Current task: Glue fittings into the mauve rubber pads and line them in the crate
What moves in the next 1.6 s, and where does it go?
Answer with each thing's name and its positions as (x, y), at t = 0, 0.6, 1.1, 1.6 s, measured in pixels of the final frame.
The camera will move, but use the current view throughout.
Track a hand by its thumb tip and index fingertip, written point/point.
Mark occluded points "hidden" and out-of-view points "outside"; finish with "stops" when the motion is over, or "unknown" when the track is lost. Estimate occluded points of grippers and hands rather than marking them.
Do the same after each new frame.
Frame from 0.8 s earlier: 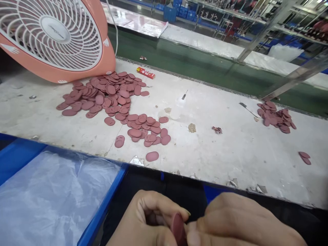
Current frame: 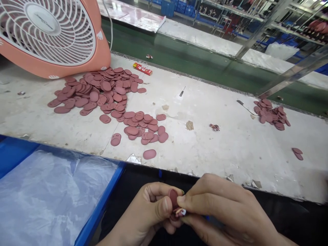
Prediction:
mauve oval rubber pad: (173, 202) (175, 213) (172, 204) (170, 201)
small multicolored figurine fitting: (180, 213) (184, 236) (179, 220) (178, 214)
left hand: (176, 198)/(183, 199) (180, 215)/(186, 210) (177, 205)/(183, 211) (173, 200)/(181, 207)
right hand: (187, 210)/(180, 206) (187, 221)/(180, 220) (188, 214)/(178, 215) (184, 210)/(173, 208)

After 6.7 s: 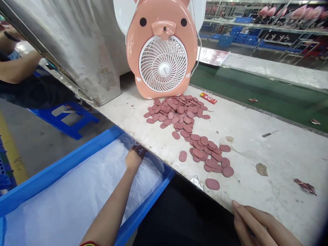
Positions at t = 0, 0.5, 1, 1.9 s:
translucent glue bottle with needle tip: (247, 141) (247, 141) (247, 141) (300, 239)
mauve oval rubber pad: (141, 150) (131, 144) hidden hidden
mauve oval rubber pad: (212, 184) (212, 184) (212, 184) (235, 224)
small multicolored figurine fitting: (136, 148) (126, 143) hidden hidden
left hand: (145, 150)/(142, 149) (135, 143)/(132, 140) (147, 166)/(140, 180) outside/(256, 218)

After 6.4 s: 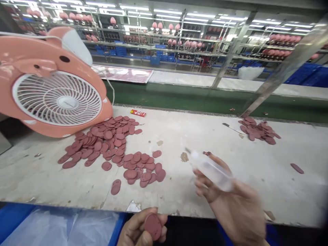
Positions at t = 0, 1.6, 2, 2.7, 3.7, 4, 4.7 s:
translucent glue bottle with needle tip: (213, 172) (183, 167) stops
mauve oval rubber pad: hidden outside outside (167, 245) outside outside outside
small multicolored figurine fitting: (207, 154) (190, 224) (177, 243) (172, 244) outside outside outside
right hand: (225, 178)/(208, 159) (193, 231)/(188, 221) outside/(173, 239) outside/(167, 245) outside outside outside

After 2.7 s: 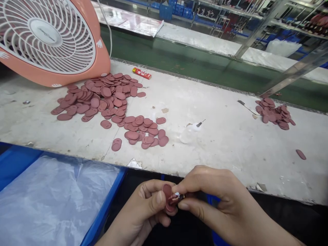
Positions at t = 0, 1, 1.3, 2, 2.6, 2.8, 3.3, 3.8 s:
mauve oval rubber pad: (169, 197) (159, 199) (159, 198) (156, 200) (149, 197) (148, 194) (117, 173) (83, 158)
small multicolored figurine fitting: (176, 197) (164, 212) (163, 210) (158, 211) (153, 201) (150, 199) (105, 187) (76, 167)
left hand: (169, 192)/(175, 193) (164, 198)/(168, 198) (161, 196)/(168, 197) (156, 197)/(165, 194) (147, 190)/(158, 190) (143, 184)/(157, 190) (115, 187)/(115, 191) (79, 167)/(78, 168)
right hand: (181, 203)/(171, 198) (170, 214)/(161, 210) (171, 210)/(161, 206) (167, 208)/(156, 210) (161, 223)/(154, 182) (153, 204)/(145, 193) (122, 188)/(110, 182) (140, 189)/(130, 195)

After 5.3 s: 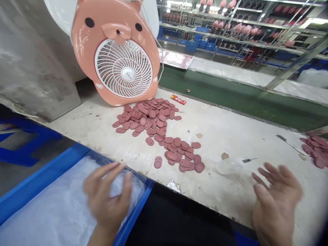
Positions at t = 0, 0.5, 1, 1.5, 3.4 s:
translucent glue bottle with needle tip: (229, 167) (244, 190) outside (254, 223) hidden
mauve oval rubber pad: (158, 162) (175, 188) (200, 225) (183, 197) (199, 225)
left hand: (126, 173)/(118, 164) (166, 183)/(167, 175) outside/(211, 222) (188, 198)/(186, 181) (217, 235)/(206, 209)

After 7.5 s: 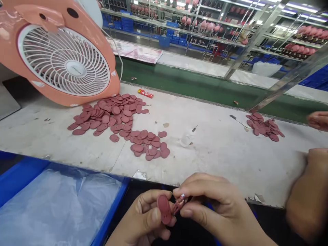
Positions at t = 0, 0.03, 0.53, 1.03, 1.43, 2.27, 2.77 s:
mauve oval rubber pad: (165, 209) (164, 210) (162, 212) (161, 210) (160, 212) (159, 212) (159, 220)
small multicolored figurine fitting: (179, 202) (178, 203) (169, 206) (167, 208) (164, 218) (165, 221) (168, 238)
left hand: (163, 210)/(169, 197) (162, 211)/(169, 198) (161, 211)/(169, 205) (161, 209)/(169, 205) (159, 216)/(167, 205) (161, 218)/(166, 204) (164, 234)/(164, 209)
right hand: (179, 207)/(173, 196) (178, 209)/(171, 196) (171, 213)/(162, 204) (170, 214)/(160, 213) (169, 226)/(162, 220) (167, 228)/(161, 220) (172, 235)/(167, 233)

